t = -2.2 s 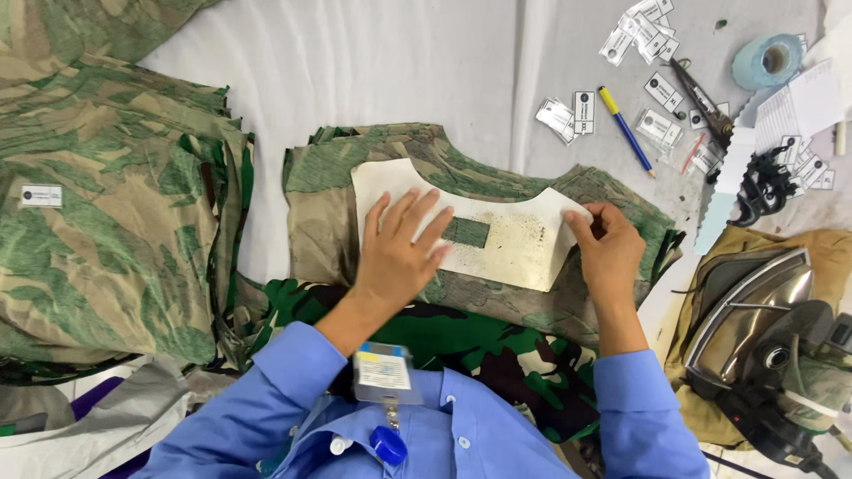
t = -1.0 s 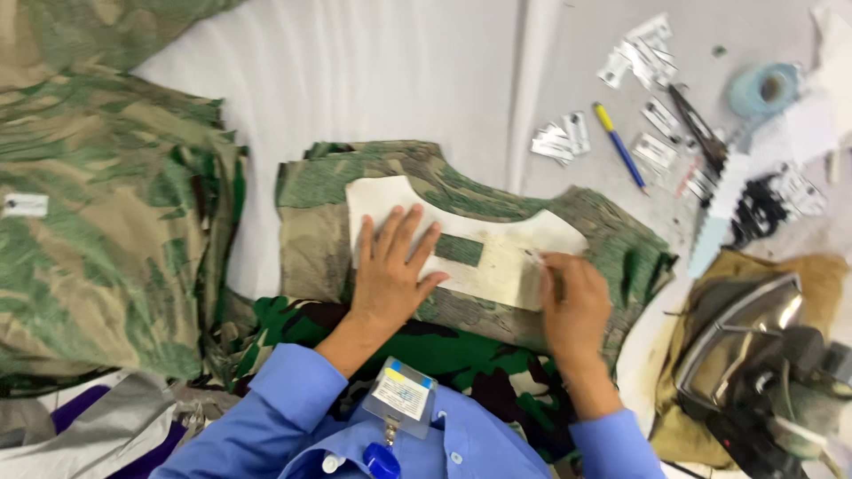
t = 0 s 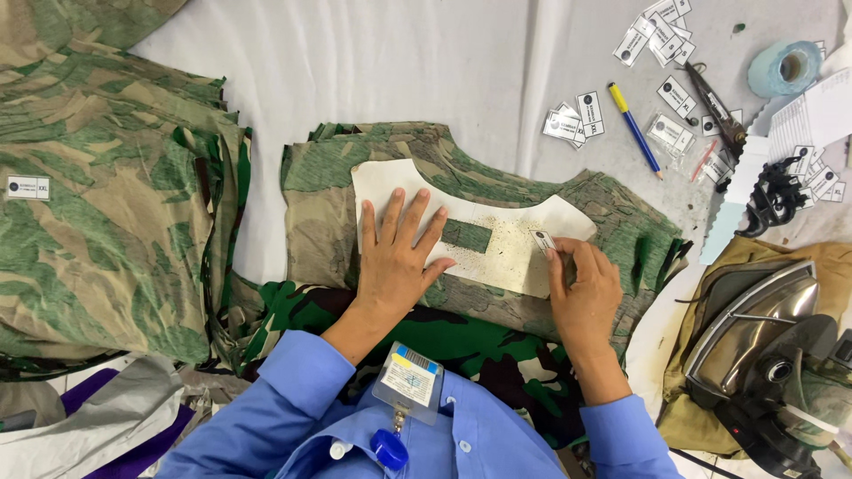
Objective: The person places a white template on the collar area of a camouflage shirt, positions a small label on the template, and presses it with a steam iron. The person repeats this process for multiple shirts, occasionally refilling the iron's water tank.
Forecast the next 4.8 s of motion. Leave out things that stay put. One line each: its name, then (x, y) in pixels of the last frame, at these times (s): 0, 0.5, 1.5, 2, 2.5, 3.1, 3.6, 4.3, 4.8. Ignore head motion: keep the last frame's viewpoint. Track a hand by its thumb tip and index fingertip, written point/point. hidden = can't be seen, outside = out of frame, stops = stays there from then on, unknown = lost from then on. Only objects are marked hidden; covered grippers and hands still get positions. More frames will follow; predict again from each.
white collar template with window: (467, 241) (467, 241) (463, 242) (463, 242) (463, 242) (463, 242) (462, 228) (483, 141) (478, 108)
steam iron: (769, 359) (769, 359) (769, 359) (769, 359) (772, 363) (543, 284) (541, 296) (758, 357) (758, 357)
small white size label: (545, 242) (462, 231) (468, 236) (468, 237) (467, 236) (456, 235) (463, 237) stops
camouflage shirt panel: (466, 339) (466, 339) (466, 339) (466, 339) (466, 339) (466, 339) (466, 339) (466, 339) (443, 342)
left hand: (456, 258)/(445, 211) (446, 263)/(444, 214) (439, 266)/(449, 228) (440, 268)/(449, 229) (438, 265)/(449, 229) (438, 267)/(446, 231) (383, 214)/(347, 171) (325, 156)/(300, 124) (332, 350)/(326, 348)
right hand: (552, 250)/(558, 255) (478, 239)/(483, 224) (496, 254)/(486, 243) (499, 270)/(483, 246) (821, 345)/(817, 348) (528, 312)/(540, 266) (526, 314)/(538, 275) (599, 323)/(613, 286) (538, 405)/(541, 407)

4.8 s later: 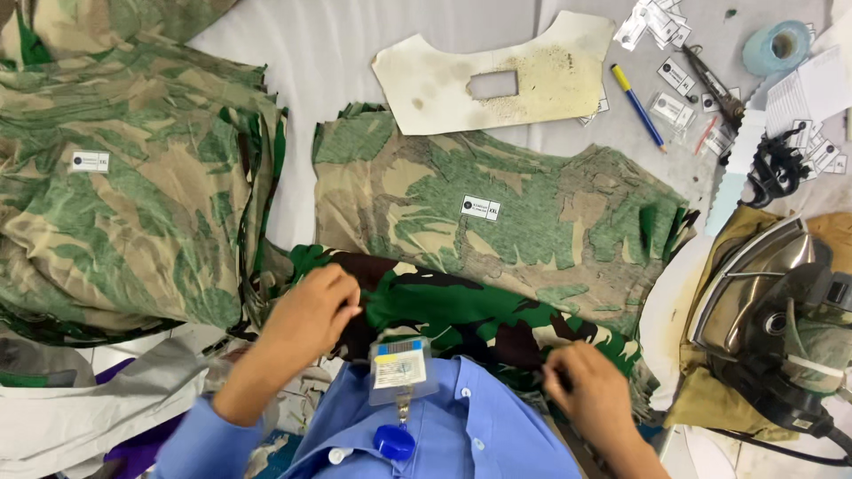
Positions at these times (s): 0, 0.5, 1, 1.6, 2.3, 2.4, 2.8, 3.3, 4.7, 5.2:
white collar template with window: (493, 89) (493, 89) (493, 89) (493, 89) (493, 89) (493, 89) (469, 67) (491, 220) (498, 208) (496, 212)
small white size label: (481, 209) (481, 209) hidden hidden hidden hidden hidden hidden (596, 96) (498, 212)
camouflage shirt panel: (459, 306) (458, 271) (496, 205) (498, 215) (493, 194) (499, 237) stops
left hand: (356, 308)/(350, 306) (384, 255)/(375, 244) (348, 146)/(354, 147) (454, 220)/(463, 164) (442, 164)/(440, 105) (414, 99)/(388, 51) (361, 38)/(352, 34) (415, 156)/(405, 149) (486, 219)/(484, 172) (480, 226)/(481, 179)
right hand: (554, 372)/(557, 373) (559, 326)/(568, 314) (672, 215)/(673, 216) (566, 227)/(569, 213) (505, 227)/(530, 173) (497, 228)/(522, 171) (521, 221)/(542, 175) (592, 225)/(608, 226) (604, 110)/(618, 112) (511, 212)/(514, 205)

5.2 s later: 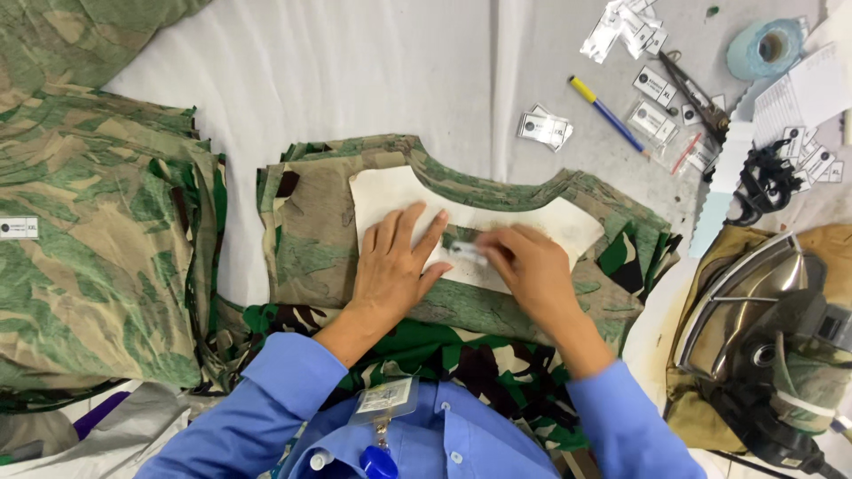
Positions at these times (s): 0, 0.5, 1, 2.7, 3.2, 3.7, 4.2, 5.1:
white collar template with window: (466, 246) (466, 246) (466, 246) (451, 216) (385, 40) stops
steam iron: (759, 346) (759, 346) (759, 350) (832, 392) stops
camouflage shirt panel: (459, 353) (459, 353) (459, 353) (459, 353) (452, 382) (482, 424) (468, 419) (461, 294)
left hand: (449, 262)/(445, 215) (448, 264)/(444, 216) (444, 265)/(453, 229) (312, 187)/(312, 182) (383, 375)/(378, 325) (360, 355)/(368, 341) (338, 332)/(337, 340) (360, 200)/(361, 194)
right hand: (480, 248)/(484, 238) (696, 281)/(703, 265) (805, 333)/(800, 345) (622, 354)/(653, 291) (548, 371)/(553, 357) (627, 362)/(616, 356) (571, 368)/(571, 352) (618, 259)/(607, 245)

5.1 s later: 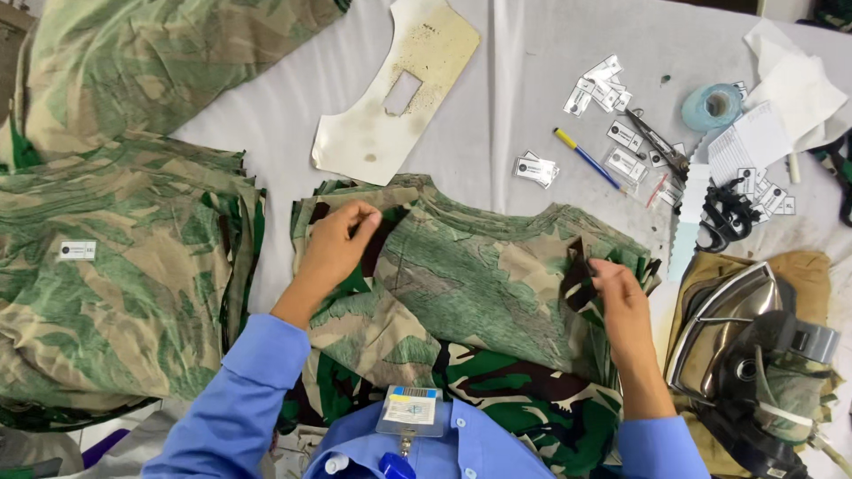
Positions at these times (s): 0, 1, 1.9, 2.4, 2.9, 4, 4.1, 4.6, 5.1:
white collar template with window: (402, 94) (402, 94) (404, 76) (404, 82) (419, 104) (474, 274) (475, 275) (475, 264) (476, 263)
left hand: (378, 220)/(379, 216) (429, 262)/(424, 204) (327, 138)/(312, 142) (331, 141)/(323, 148) (325, 172)/(322, 164) (391, 227)/(386, 210) (386, 224)/(387, 212) (457, 266)/(453, 230) (464, 278)/(457, 236)
right hand: (602, 275)/(593, 265) (572, 268)/(592, 233) (518, 299)/(522, 283) unknown

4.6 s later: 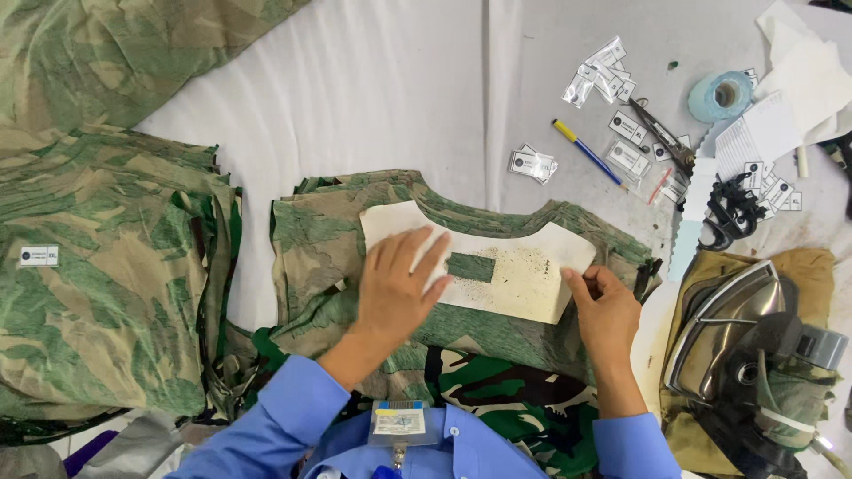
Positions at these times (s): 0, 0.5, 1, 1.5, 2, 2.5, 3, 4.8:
small white size label: hidden hidden hidden hidden hidden hidden (510, 193) (472, 267)
small white size label: hidden hidden hidden (533, 162) (536, 164) (492, 190) stops
left hand: (452, 276)/(447, 237) (459, 287)/(451, 243) (459, 286)/(450, 241) (458, 285)/(450, 241) (458, 285)/(450, 241) (458, 284)/(449, 242) (457, 286)/(449, 242) (434, 284)/(457, 257)
right hand: (570, 273)/(575, 291) (537, 173)/(549, 153) (547, 166)/(555, 153) (540, 177)/(545, 163) (567, 155)/(562, 154) (501, 193)/(517, 177) (511, 205)/(527, 190) (813, 358)/(848, 360)

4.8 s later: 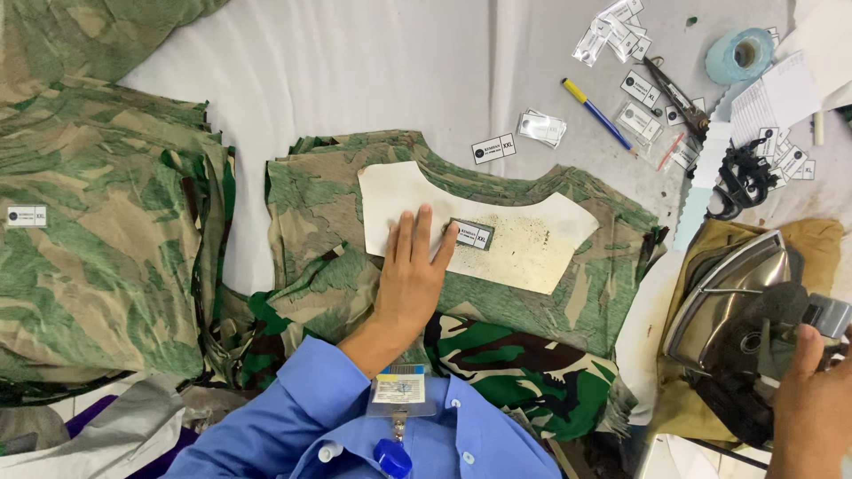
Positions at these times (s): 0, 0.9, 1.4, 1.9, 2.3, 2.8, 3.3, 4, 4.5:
white collar template with window: (470, 239) (470, 239) (467, 241) (464, 236) (415, 95) stops
steam iron: (752, 333) (549, 276) (569, 302) (753, 339) (750, 345) stops
camouflage shirt panel: (513, 359) (513, 359) (513, 359) (513, 359) (480, 352) (419, 278) (460, 259) (456, 317) (464, 238)
left hand: (431, 253)/(454, 225) (426, 255)/(453, 228) (395, 210)/(364, 166) (354, 175)/(356, 174) (356, 278)/(354, 276) (299, 203)/(296, 199) (324, 201)/(330, 187) (277, 324)/(275, 324) (332, 171)/(328, 153)
right hand: (809, 328)/(844, 330) (534, 300)/(563, 268) (569, 313)/(585, 267) (779, 323)/(809, 346) (507, 350)/(506, 348) (543, 298)/(558, 283) (594, 229)/(592, 223) (580, 392)/(588, 384) (598, 196)/(590, 182)

